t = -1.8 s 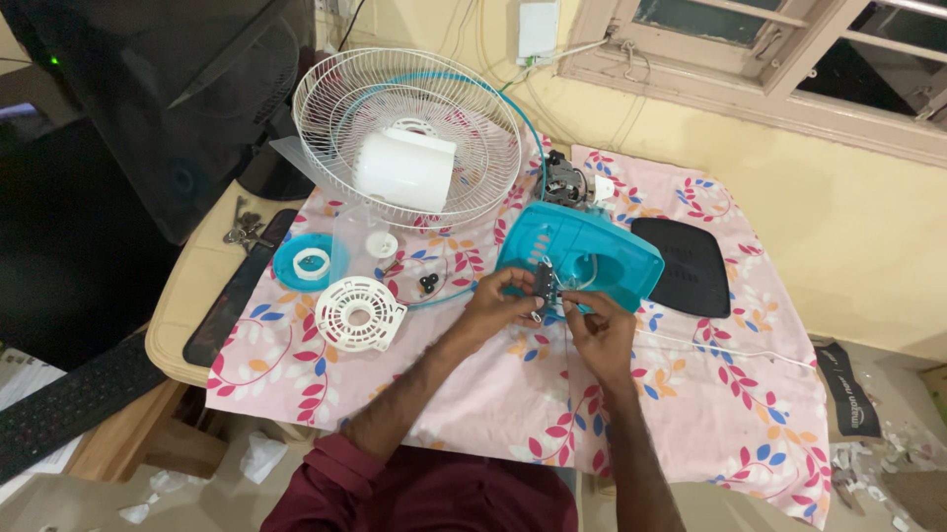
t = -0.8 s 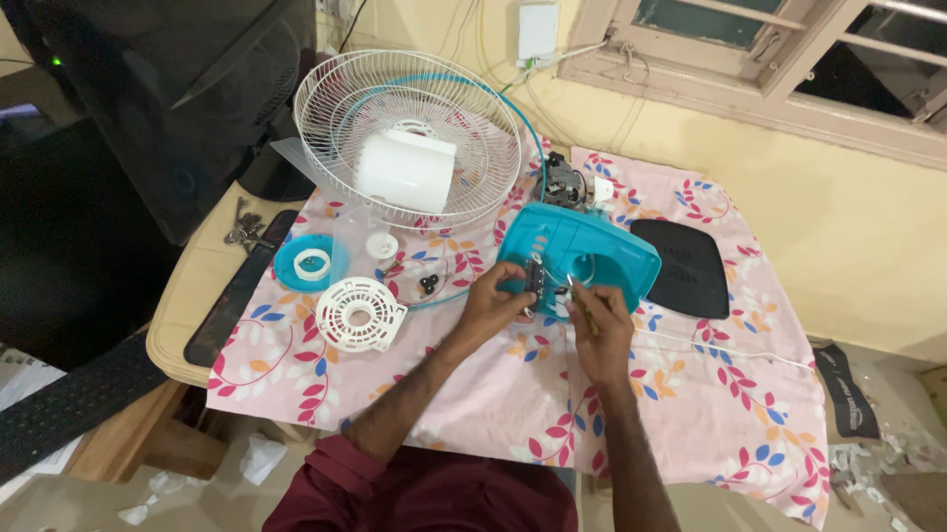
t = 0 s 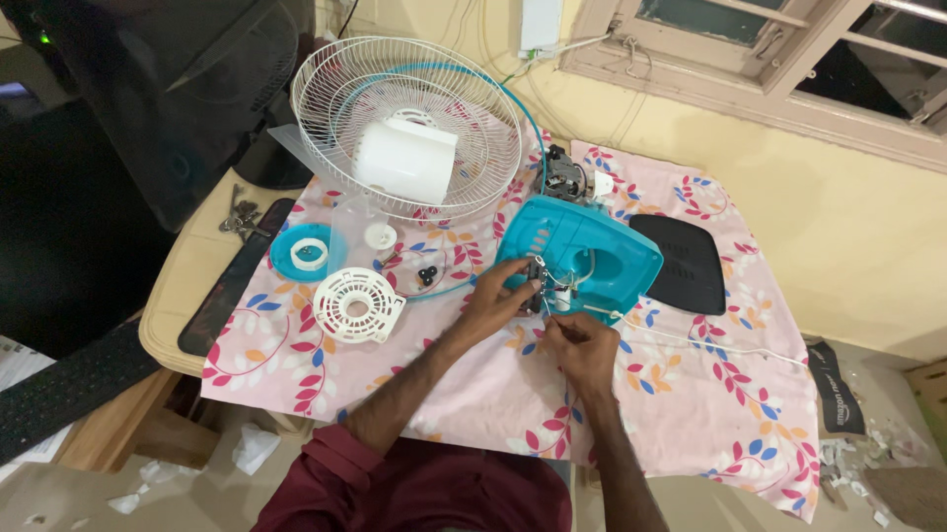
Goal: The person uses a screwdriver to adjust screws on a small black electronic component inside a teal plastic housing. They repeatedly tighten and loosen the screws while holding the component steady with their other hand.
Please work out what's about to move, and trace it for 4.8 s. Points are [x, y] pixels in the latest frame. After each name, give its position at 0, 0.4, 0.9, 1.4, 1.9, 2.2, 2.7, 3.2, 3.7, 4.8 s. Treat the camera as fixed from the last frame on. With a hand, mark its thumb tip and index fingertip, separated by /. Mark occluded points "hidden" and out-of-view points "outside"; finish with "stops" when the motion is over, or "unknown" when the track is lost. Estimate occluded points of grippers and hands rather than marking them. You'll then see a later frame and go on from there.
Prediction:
right hand: [549, 320]/[551, 318] [548, 320]/[549, 320] [552, 321]/[555, 323] [551, 319]/[553, 319] [551, 314]/[551, 314] [557, 315]/[558, 313] [562, 309]/[563, 300] [563, 312]/[560, 298] [567, 313]/[562, 301] [553, 315]/[564, 304]

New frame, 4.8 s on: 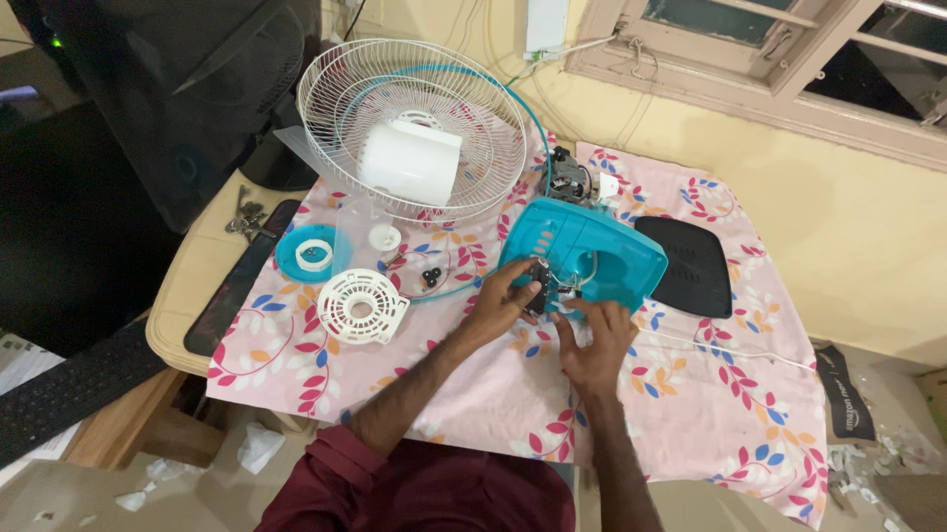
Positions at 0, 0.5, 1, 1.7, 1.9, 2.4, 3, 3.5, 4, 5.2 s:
right hand: [556, 316]/[567, 305] [552, 308]/[553, 295] [553, 309]/[553, 302] [555, 314]/[557, 298] [554, 308]/[554, 296] [565, 321]/[574, 285] [570, 315]/[575, 301] [570, 317]/[572, 305] [571, 315]/[573, 305] [580, 316]/[574, 310]

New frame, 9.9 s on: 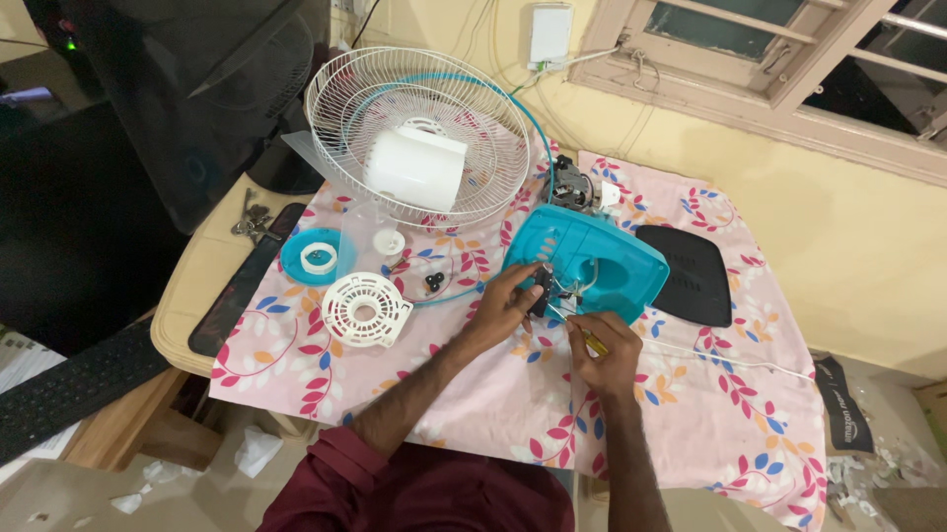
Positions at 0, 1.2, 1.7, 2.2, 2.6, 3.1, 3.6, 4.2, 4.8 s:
yellow-handled screwdriver: [587, 337] [580, 316] [577, 312] [575, 311] [580, 312] [580, 312] [579, 313] [578, 312] [594, 312]
right hand: [572, 325]/[573, 318] [557, 308]/[562, 303] [556, 309]/[557, 304] [555, 312]/[557, 303] [556, 311]/[555, 304] [556, 310]/[554, 304] [561, 313]/[561, 300] [557, 307]/[555, 303] [575, 301]/[575, 297]

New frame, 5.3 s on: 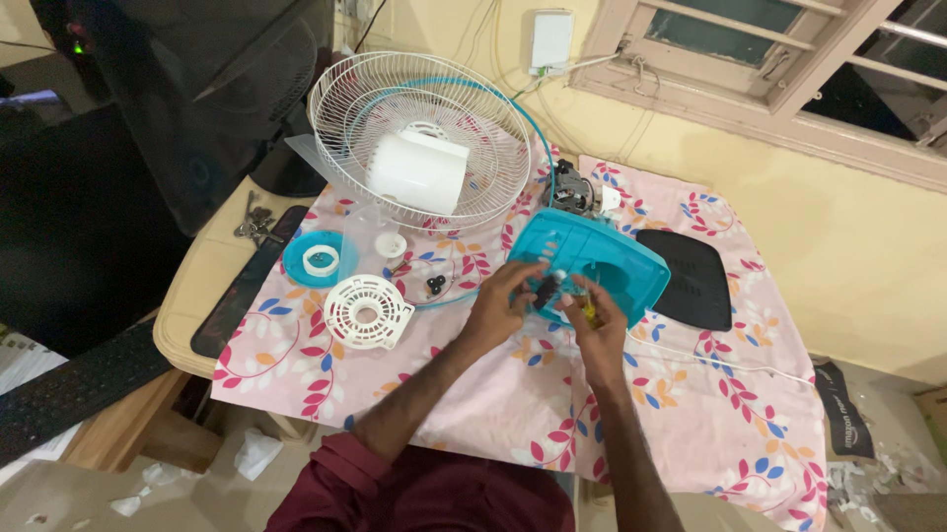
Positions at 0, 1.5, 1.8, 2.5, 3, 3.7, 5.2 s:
black switch assembly with white buttons: [547, 291] [564, 309] [564, 309] [572, 299] [572, 289] [576, 287] [564, 288]
yellow-handled screwdriver: [587, 307] [607, 302] [610, 301] [622, 304] [618, 303] [629, 296] [585, 302]
left hand: [526, 298]/[546, 263] [524, 270]/[510, 237] [535, 284]/[511, 263] [542, 304]/[548, 281] [541, 289]/[548, 280] [547, 290]/[550, 285] [555, 322]/[560, 313]
right hand: [566, 302]/[573, 281] [587, 307]/[579, 294] [591, 307]/[583, 294] [602, 308]/[599, 292] [604, 303]/[594, 289] [609, 290]/[604, 282] [559, 324]/[577, 272]

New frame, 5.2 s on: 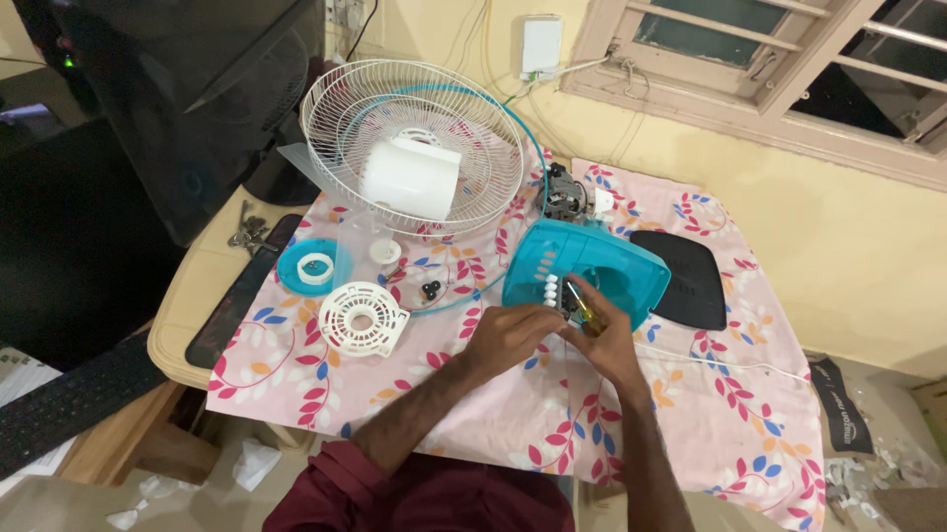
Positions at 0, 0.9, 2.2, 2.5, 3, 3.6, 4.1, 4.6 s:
yellow-handled screwdriver: [582, 307] [601, 304] [619, 304] [606, 307] stops
left hand: [552, 328]/[556, 319] [541, 288]/[552, 285] [550, 296]/[552, 286] [541, 287]/[543, 279] [548, 316]/[558, 279] [529, 303]/[553, 272] [525, 298]/[553, 270] [525, 300]/[529, 292]
right hand: [556, 330]/[572, 278] [587, 308]/[575, 302] [599, 308]/[591, 291] [590, 315]/[582, 286] [588, 309]/[589, 287] [592, 313]/[596, 306] [586, 312]/[598, 287] [582, 317]/[586, 286]

